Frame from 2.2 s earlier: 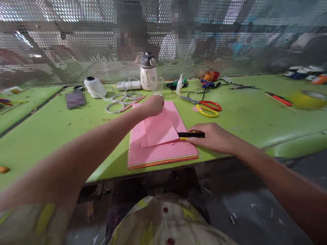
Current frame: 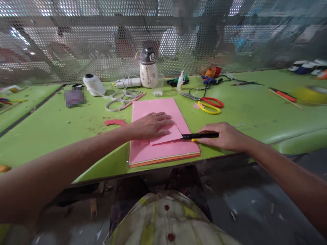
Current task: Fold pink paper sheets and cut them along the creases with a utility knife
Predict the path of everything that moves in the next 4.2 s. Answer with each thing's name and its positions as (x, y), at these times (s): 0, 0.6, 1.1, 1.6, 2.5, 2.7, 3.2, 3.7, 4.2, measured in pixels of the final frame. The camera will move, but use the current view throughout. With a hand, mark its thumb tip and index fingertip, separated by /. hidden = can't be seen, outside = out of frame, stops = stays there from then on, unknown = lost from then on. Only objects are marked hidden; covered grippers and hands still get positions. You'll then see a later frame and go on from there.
yellow and black utility knife: (202, 136) (202, 140) (201, 139) (203, 140) (202, 143) (196, 141) (195, 144) (191, 143) (192, 146)
left hand: (169, 133)/(175, 122) (168, 137)/(177, 130) (168, 136)/(177, 129) (168, 135)/(176, 127) (169, 135)/(175, 123) stops
right hand: (198, 140)/(196, 138) (197, 143)/(195, 142) (198, 143)/(197, 143) (198, 144)/(198, 142) (197, 147)/(198, 146) (194, 146)/(196, 145) (191, 147)/(192, 145) (189, 148)/(190, 146) (188, 148)/(188, 146)

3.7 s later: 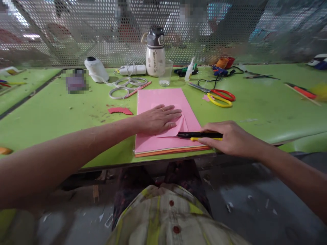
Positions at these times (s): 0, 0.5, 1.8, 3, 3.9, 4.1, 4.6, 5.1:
yellow and black utility knife: (201, 135) (202, 139) (207, 101) hidden hidden hidden (207, 63) (207, 63)
small pink paper sheet: (171, 129) (173, 130) (169, 125) (175, 85) (181, 91) (192, 83) (184, 98) (208, 91)
small pink paper sheet: hidden hidden hidden (159, 117) (158, 115) (162, 121) (164, 126) (168, 118)
left hand: (176, 124)/(182, 115) (176, 125)/(182, 115) (162, 111)/(161, 104) (148, 89)/(155, 112) (153, 106)/(150, 104) (156, 115)/(156, 109) (169, 120)/(173, 103) (164, 110)/(157, 106)
right hand: (199, 141)/(199, 139) (198, 141)/(197, 139) (209, 105)/(209, 101) (189, 85)/(185, 87) (195, 84)/(193, 91) (203, 81)/(201, 88) (190, 108)/(192, 116) (210, 101)/(212, 109)

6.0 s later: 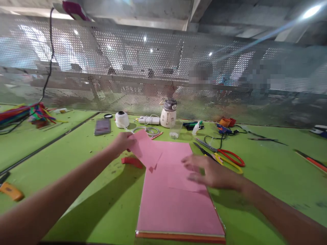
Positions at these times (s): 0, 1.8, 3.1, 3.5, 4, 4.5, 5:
small pink paper sheet: (184, 174) (175, 172) (170, 173) stops
small pink paper sheet: (146, 150) (174, 135) stops
right hand: (187, 171)/(183, 162) (189, 179)/(177, 178) (182, 179)/(184, 187) (180, 179)/(179, 179) (182, 175)/(179, 172) stops

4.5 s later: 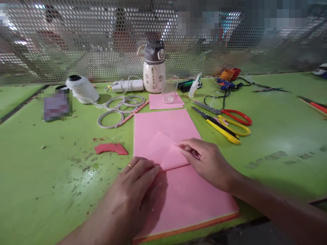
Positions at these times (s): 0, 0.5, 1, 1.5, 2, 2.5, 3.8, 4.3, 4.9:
left hand: (159, 179)/(170, 172) (163, 182)/(173, 178) (164, 183)/(171, 182) (163, 186)/(174, 178) (165, 184)/(176, 177) (164, 184)/(175, 179) (166, 184)/(176, 183) (160, 178)/(164, 159) (157, 162)/(162, 152)
right hand: (183, 150)/(178, 148) (185, 153)/(178, 151) (185, 154)/(179, 152) (185, 154)/(179, 152) (185, 155)/(179, 154) (185, 155)/(180, 154) (185, 155)/(179, 155) (185, 152)/(179, 150) (184, 147)/(180, 146)

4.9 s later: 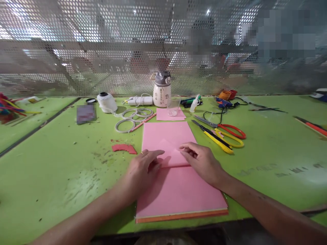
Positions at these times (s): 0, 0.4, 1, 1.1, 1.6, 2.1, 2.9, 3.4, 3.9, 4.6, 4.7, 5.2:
left hand: (160, 160)/(164, 153) (160, 163)/(165, 157) (164, 165)/(166, 170) (164, 166)/(167, 171) (162, 166)/(163, 173) (161, 166)/(162, 172) (163, 162)/(160, 174) (164, 161)/(162, 171) (164, 160)/(161, 171) (160, 161)/(162, 167) stops
right hand: (182, 150)/(179, 150) (188, 158)/(184, 155) (191, 171)/(198, 171) (193, 168)/(200, 172) (193, 161)/(198, 169) (197, 157)/(197, 165) (197, 158)/(201, 166) (200, 159)/(202, 165) (200, 160)/(202, 166) (197, 168)/(180, 161) (195, 174)/(179, 163) (190, 183)/(180, 165)

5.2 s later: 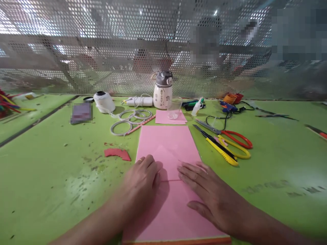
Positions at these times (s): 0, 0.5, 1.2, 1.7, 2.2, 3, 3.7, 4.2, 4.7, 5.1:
left hand: (156, 170)/(157, 178) (156, 169)/(157, 181) (186, 224)/(180, 190) (190, 226)/(177, 188) (188, 227)/(177, 192) (182, 226)/(178, 195) (184, 226)/(177, 193) (186, 225)/(177, 191) (184, 226)/(177, 194) (187, 228)/(176, 193)
right hand: (189, 200)/(178, 176) (191, 194)/(181, 177) (190, 192)/(180, 177) (191, 193)/(179, 176) (180, 213)/(169, 186) (187, 217)/(174, 187) (199, 211)/(191, 184) (188, 241)/(179, 192) (192, 235)/(182, 187) (185, 165)/(182, 158)

